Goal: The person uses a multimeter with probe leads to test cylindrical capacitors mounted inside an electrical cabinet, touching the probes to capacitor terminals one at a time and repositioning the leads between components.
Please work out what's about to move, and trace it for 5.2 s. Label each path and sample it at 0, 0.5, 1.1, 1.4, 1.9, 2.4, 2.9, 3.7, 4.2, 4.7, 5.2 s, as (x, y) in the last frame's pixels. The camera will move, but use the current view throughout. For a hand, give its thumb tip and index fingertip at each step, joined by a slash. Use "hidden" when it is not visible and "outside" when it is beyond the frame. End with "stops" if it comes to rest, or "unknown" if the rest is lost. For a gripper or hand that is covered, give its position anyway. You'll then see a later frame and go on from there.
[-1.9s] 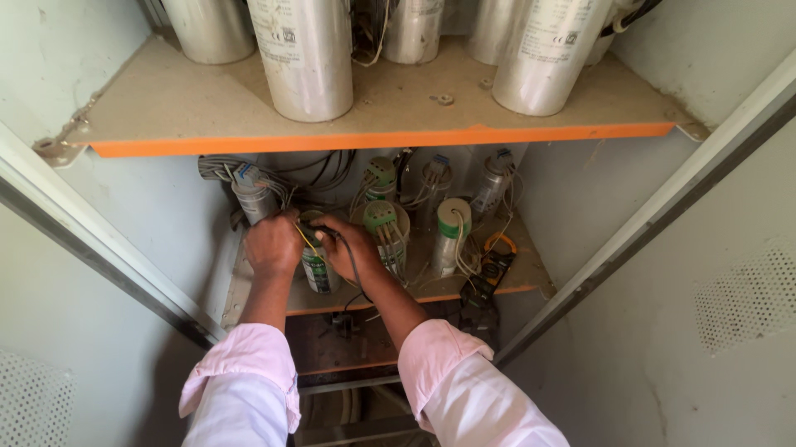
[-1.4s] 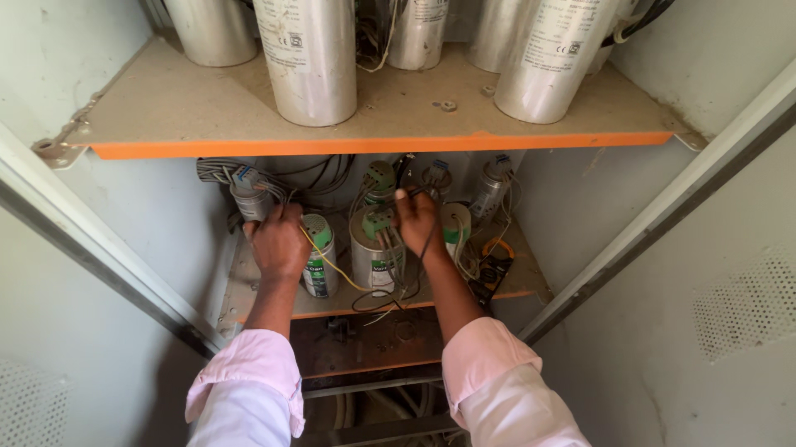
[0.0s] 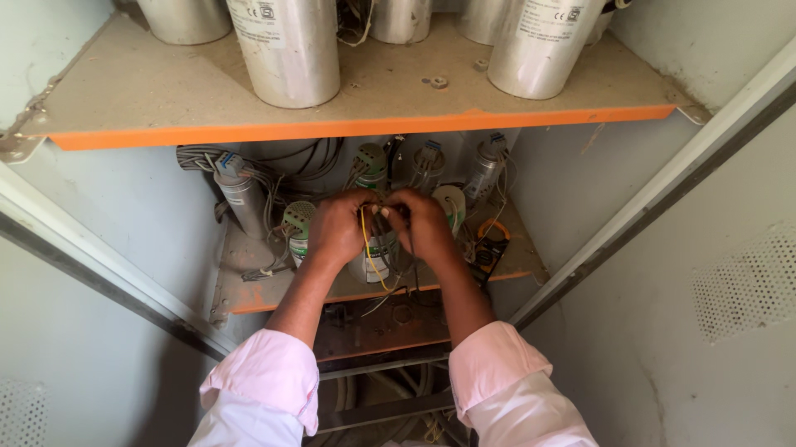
yellow probe lead: (368, 250) (366, 228) (375, 230) (375, 230) (379, 231) (376, 235) (376, 231) (378, 232) (378, 232) (372, 206) (387, 206)
black probe lead: (412, 246) (450, 221) (425, 217) (420, 215) (413, 214) (403, 220) (404, 220) (411, 220) (410, 220) (426, 193) (415, 190)
left hand: (371, 204)/(375, 198) (359, 196)/(362, 188) (369, 193)/(374, 187) (370, 195)/(373, 190) (375, 194)/(378, 189) (370, 199)/(374, 193) (374, 196)/(375, 192) (370, 198)/(374, 193) (371, 198)/(375, 193) (357, 164)/(357, 158) (362, 142)/(347, 129)
right hand: (388, 207)/(390, 202) (403, 179)/(406, 176) (392, 172)/(404, 169) (389, 175)/(398, 170) (385, 176)/(396, 176) (379, 179)/(389, 178) (381, 180)/(393, 178) (386, 181)/(392, 181) (386, 180)/(393, 179) (402, 148)/(406, 133) (399, 152)/(403, 141)

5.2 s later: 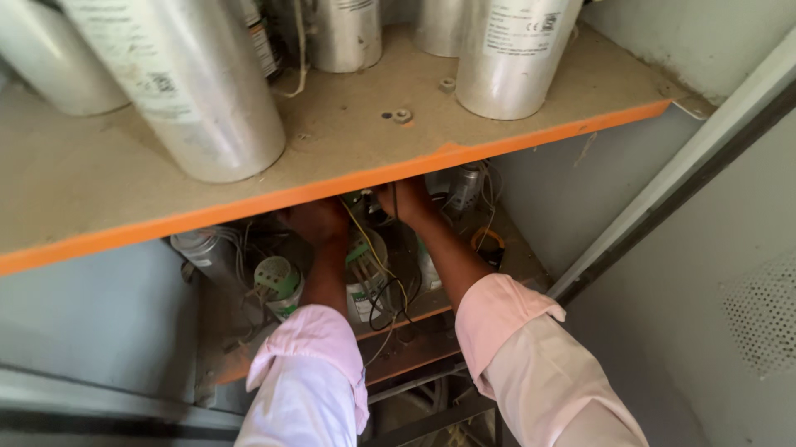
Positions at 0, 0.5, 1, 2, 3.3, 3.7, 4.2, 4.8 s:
black probe lead: (397, 217) (383, 218) stops
left hand: (329, 178)/(311, 166) (330, 192)/(312, 176) (332, 197)/(315, 181) (326, 200)/(311, 190) (335, 201)/(322, 192) (339, 199)/(328, 187) stops
right hand: (372, 180)/(375, 167) (366, 184)/(366, 168) (360, 180)/(364, 167) (358, 191)/(361, 175) (362, 191)/(362, 177) (359, 190)/(363, 177) (361, 188)/(363, 178) (361, 195)/(366, 182)

